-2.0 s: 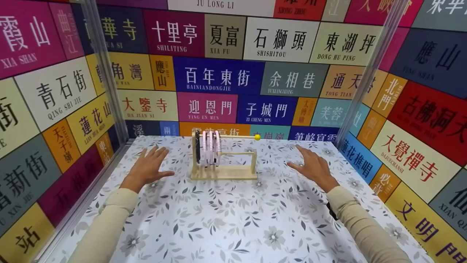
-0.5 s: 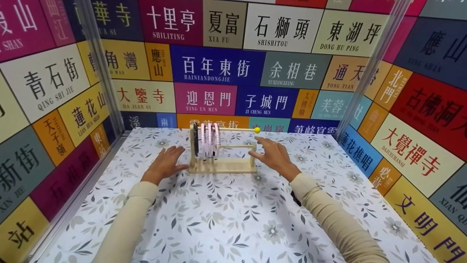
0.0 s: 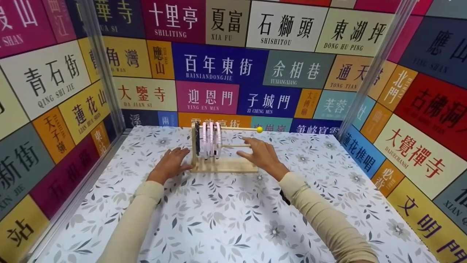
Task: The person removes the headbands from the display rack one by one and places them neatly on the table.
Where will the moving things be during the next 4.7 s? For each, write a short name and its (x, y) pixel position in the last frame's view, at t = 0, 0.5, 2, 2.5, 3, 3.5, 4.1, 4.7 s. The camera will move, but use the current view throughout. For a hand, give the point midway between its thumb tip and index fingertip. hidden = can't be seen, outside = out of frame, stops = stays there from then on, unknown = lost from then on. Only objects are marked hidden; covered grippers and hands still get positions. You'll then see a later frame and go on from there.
pink toothed headband: (219, 139) (219, 139) (219, 136) (220, 135) (221, 132) (232, 126) (247, 122) (264, 122)
left hand: (196, 155) (198, 158) (200, 161) stops
right hand: (244, 142) (230, 145) (225, 147) (227, 146) (229, 143) (238, 138) (254, 135) (273, 134)

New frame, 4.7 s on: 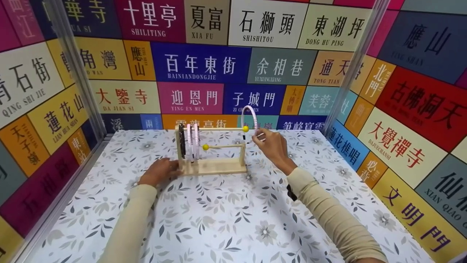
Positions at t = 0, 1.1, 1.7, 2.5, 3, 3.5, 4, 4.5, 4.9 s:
pink toothed headband: (250, 121) (263, 144) (261, 150) (257, 158) stops
right hand: (259, 133) (273, 151) (273, 153) (276, 156) (270, 156) (270, 151) (261, 145) (239, 141) (217, 143)

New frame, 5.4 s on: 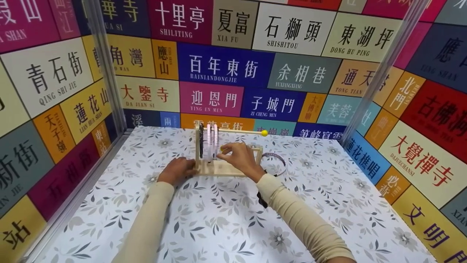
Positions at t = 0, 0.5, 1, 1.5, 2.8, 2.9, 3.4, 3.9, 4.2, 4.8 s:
pink toothed headband: (216, 140) (216, 139) (217, 138) (222, 133) (246, 126) (249, 126) (261, 126) (274, 127) (284, 132) (300, 147)
right hand: (223, 149) (219, 150) (222, 147) (230, 143) (254, 135) (258, 134) (270, 134) (283, 136) (293, 140) (310, 153)

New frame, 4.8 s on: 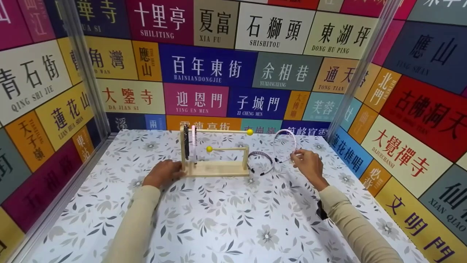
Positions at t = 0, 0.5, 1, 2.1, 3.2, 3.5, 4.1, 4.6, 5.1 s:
pink toothed headband: (285, 145) (287, 156) (289, 159) (287, 167) stops
right hand: (295, 150) (296, 159) (301, 162) (303, 167) (283, 145) (267, 140) (246, 138) (222, 142) (206, 145)

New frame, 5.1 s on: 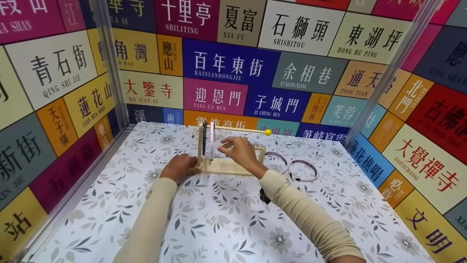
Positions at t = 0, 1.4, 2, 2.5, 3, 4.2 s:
pink toothed headband: (212, 139) (217, 133) (228, 127) (238, 123) (249, 122) (274, 125)
right hand: (224, 143) (221, 141) (234, 135) (246, 132) (259, 131) (285, 133)

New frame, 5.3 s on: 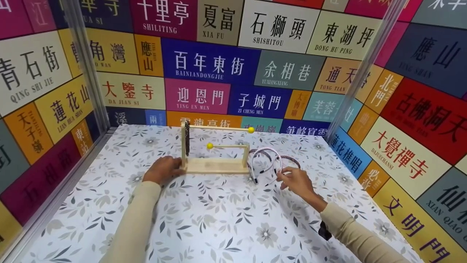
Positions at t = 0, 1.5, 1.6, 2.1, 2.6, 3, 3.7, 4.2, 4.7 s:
pink toothed headband: (266, 164) (257, 188) (257, 188) (257, 188) (257, 188) (257, 188) (257, 188) hidden hidden
right hand: (281, 170) (282, 184) (281, 182) (275, 180) (266, 169) (249, 158) (215, 147) (196, 142) (190, 141)

